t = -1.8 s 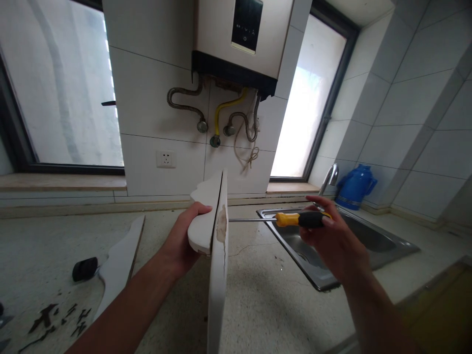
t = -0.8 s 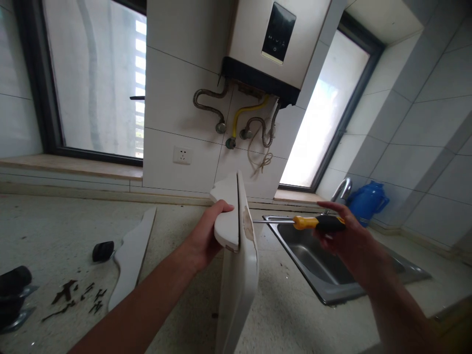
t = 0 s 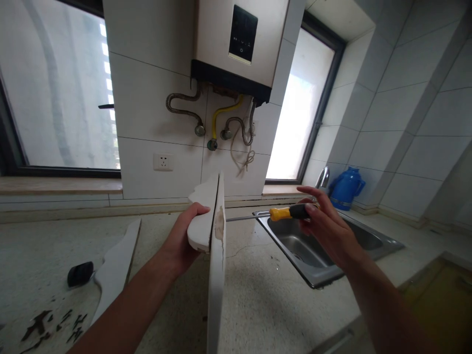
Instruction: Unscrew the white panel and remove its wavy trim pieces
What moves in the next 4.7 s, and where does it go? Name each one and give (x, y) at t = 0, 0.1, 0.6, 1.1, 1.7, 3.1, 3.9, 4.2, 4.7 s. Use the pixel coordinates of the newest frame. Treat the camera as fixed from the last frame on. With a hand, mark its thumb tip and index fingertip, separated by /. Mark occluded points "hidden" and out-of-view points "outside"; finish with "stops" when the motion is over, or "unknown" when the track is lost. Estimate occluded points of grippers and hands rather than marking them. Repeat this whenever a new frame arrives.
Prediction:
white panel with wavy trim: (215, 253) (216, 253) (217, 255) (218, 257) (218, 258) (218, 263) (221, 269) (221, 270) (217, 258)
yellow and black screwdriver: (280, 213) (280, 211) (282, 220) (283, 221) (282, 224) (283, 219) (285, 222) stops
right hand: (306, 202)/(296, 192) (303, 210)/(296, 190) (303, 202)/(291, 206) (296, 208)/(294, 214) (290, 216)/(291, 227) (283, 227)/(282, 218) (283, 230)/(283, 225) (288, 226)/(282, 215) (298, 210)/(299, 205)

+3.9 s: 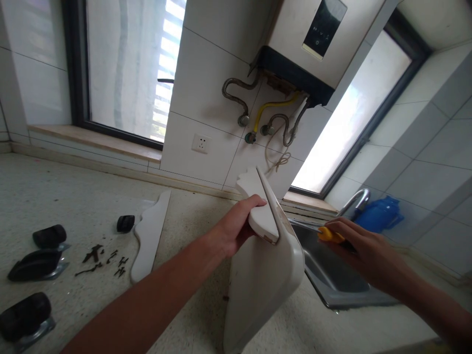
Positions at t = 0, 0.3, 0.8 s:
white panel with wavy trim: (262, 261) (261, 261) (256, 249)
left hand: (266, 201)/(267, 208) (268, 202)/(266, 213) (256, 196)/(256, 209)
right hand: (325, 242)/(323, 237) (334, 240)/(327, 227) (357, 227)/(356, 223)

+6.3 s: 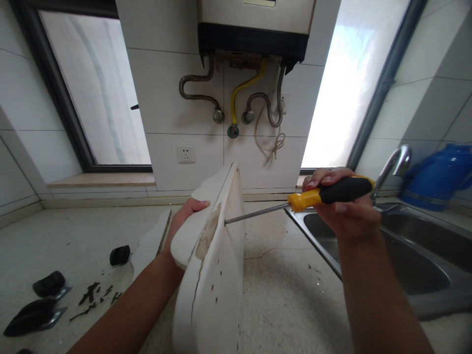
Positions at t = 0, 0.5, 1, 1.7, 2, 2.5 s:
white panel with wavy trim: hidden hidden (239, 290) outside (295, 337) (263, 324)
yellow and black screwdriver: (305, 201) (325, 177) (367, 178) hidden hidden hidden
right hand: (332, 206)/(328, 184) (359, 160)/(345, 153) (396, 157)/(379, 157) unknown

